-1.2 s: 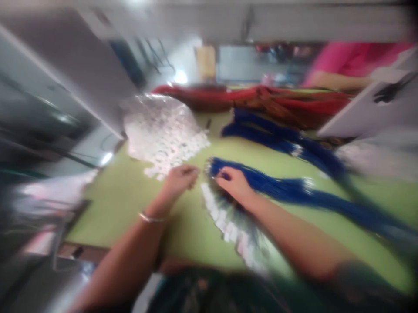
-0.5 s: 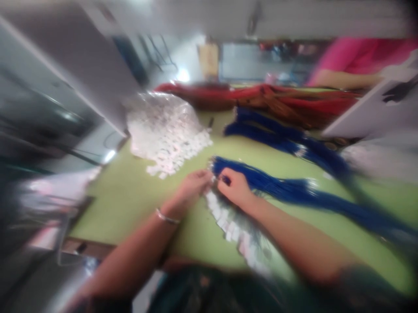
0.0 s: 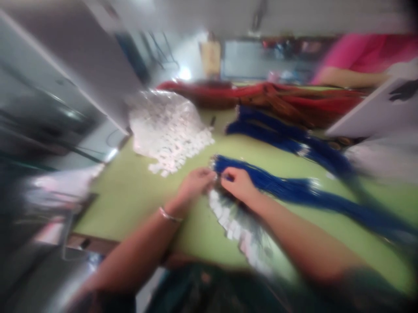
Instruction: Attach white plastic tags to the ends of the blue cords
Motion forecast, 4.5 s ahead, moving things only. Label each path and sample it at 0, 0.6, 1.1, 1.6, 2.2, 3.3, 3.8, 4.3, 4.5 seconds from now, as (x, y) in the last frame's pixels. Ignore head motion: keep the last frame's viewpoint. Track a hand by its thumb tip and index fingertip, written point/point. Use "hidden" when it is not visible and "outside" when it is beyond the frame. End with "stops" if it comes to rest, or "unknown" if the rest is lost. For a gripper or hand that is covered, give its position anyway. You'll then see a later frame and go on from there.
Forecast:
small white plastic tag: (216, 177) (208, 185) hidden hidden hidden hidden hidden hidden hidden
small bunch of blue cords: (229, 177) (227, 173) (224, 174) (219, 180) (216, 184) (225, 174) stops
left hand: (215, 175)/(213, 178) (204, 184)/(205, 188) (217, 192)/(214, 196) (208, 186)/(211, 189) (184, 160)/(186, 161) (211, 176)/(213, 174) (213, 178)/(215, 177) (212, 174)/(215, 169) (214, 173)/(216, 168)
right hand: (222, 181)/(223, 183) (222, 171)/(223, 178) (220, 176)/(221, 179) (218, 182)/(218, 181) (217, 186)/(215, 183) (220, 176)/(218, 177) stops

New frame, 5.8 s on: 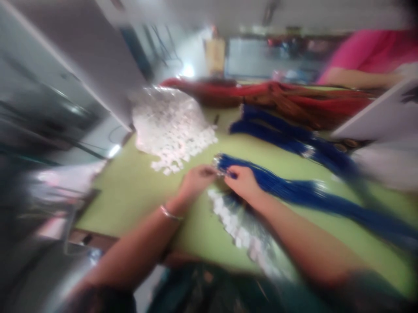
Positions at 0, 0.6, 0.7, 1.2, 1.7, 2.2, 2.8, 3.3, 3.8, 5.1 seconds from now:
small white plastic tag: (219, 173) (219, 198) hidden hidden hidden hidden hidden hidden hidden hidden
small white plastic tag: hidden hidden hidden (190, 160) (215, 172) (218, 174) (220, 175) (219, 195) hidden hidden
small white plastic tag: hidden hidden hidden hidden hidden hidden hidden hidden (182, 168) (217, 176)
left hand: (217, 177)/(216, 174) (213, 189)/(218, 193) (196, 170)/(198, 171) (190, 164)/(193, 159) (215, 172)/(215, 170) (217, 176)/(215, 173) (219, 178)/(218, 176) (221, 191)/(223, 190) (183, 172)/(186, 170) (218, 172)/(215, 176)
right hand: (225, 178)/(226, 181) (223, 175)/(222, 172) (224, 176)/(222, 173) (224, 176)/(227, 179) (224, 173)/(226, 178) (225, 178)/(224, 181) (225, 179)/(227, 183) (224, 173)/(225, 175) (223, 176)/(227, 180) (225, 181)/(225, 182)

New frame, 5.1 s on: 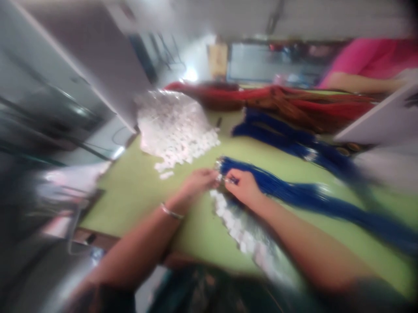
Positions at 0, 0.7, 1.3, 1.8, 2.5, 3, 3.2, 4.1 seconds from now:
left hand: (221, 174)/(217, 178) (222, 177)/(220, 178) (222, 175)/(220, 178) (221, 178)/(219, 183) (183, 174)/(185, 173) unknown

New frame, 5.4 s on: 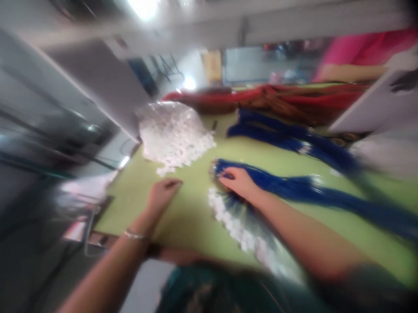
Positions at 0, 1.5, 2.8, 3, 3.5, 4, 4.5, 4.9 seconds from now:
small white plastic tag: (179, 184) (219, 177) hidden hidden hidden hidden hidden hidden
small white plastic tag: hidden hidden (188, 164) (188, 165) (192, 167) (197, 169) (218, 177) (221, 179)
left hand: (182, 184)/(181, 183) (219, 180)/(217, 178) (188, 167)/(191, 162) (188, 167)/(191, 161) (191, 166)/(194, 167) (199, 169)/(200, 169) (217, 174)/(216, 178) (219, 176)/(218, 176)

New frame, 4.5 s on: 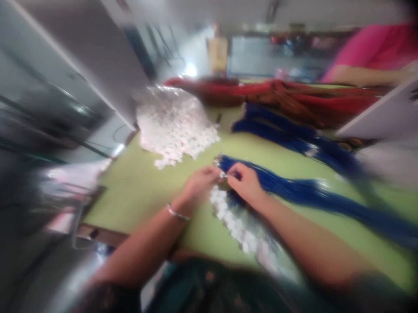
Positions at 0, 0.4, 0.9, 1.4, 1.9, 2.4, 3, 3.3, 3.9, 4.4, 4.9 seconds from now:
small white plastic tag: hidden hidden hidden (195, 156) (219, 171) (220, 173) (221, 176) (224, 178) hidden hidden hidden
small white plastic tag: hidden hidden hidden hidden hidden hidden hidden hidden (195, 157) (215, 168) (220, 172)
left hand: (221, 172)/(219, 175) (223, 173)/(221, 174) (226, 181)/(225, 182) (196, 157)/(195, 156) (218, 167)/(217, 172) (219, 168)/(218, 174) (222, 171)/(219, 175) (225, 176)/(221, 179) (199, 160)/(198, 158) (214, 162)/(215, 164) (220, 165)/(218, 175)
right hand: (230, 177)/(230, 177) (228, 178)/(229, 178) (229, 175)/(231, 179) (225, 174)/(225, 177) (228, 173)/(227, 176) (228, 173)/(230, 177) (229, 176)/(228, 180) (228, 178)/(229, 182) (227, 170)/(223, 169) (227, 173)/(225, 174) (228, 178)/(226, 179)

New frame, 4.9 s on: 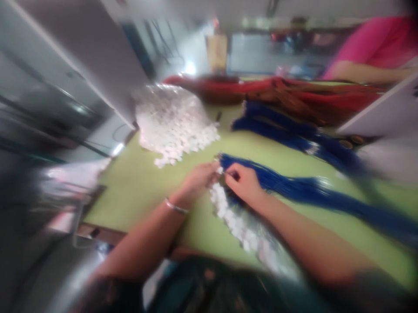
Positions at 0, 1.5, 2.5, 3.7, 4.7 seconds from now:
small white plastic tag: hidden (182, 158) (221, 171) hidden hidden
small white plastic tag: hidden hidden hidden (182, 161) (220, 172)
left hand: (220, 164)/(219, 173) (180, 159)/(183, 157) (222, 169)/(221, 171) (184, 161)/(185, 160) (221, 166)/(221, 171)
right hand: (229, 176)/(227, 177) (231, 168)/(230, 168) (230, 176)/(229, 177) (229, 172)/(229, 172) (228, 175)/(229, 178)

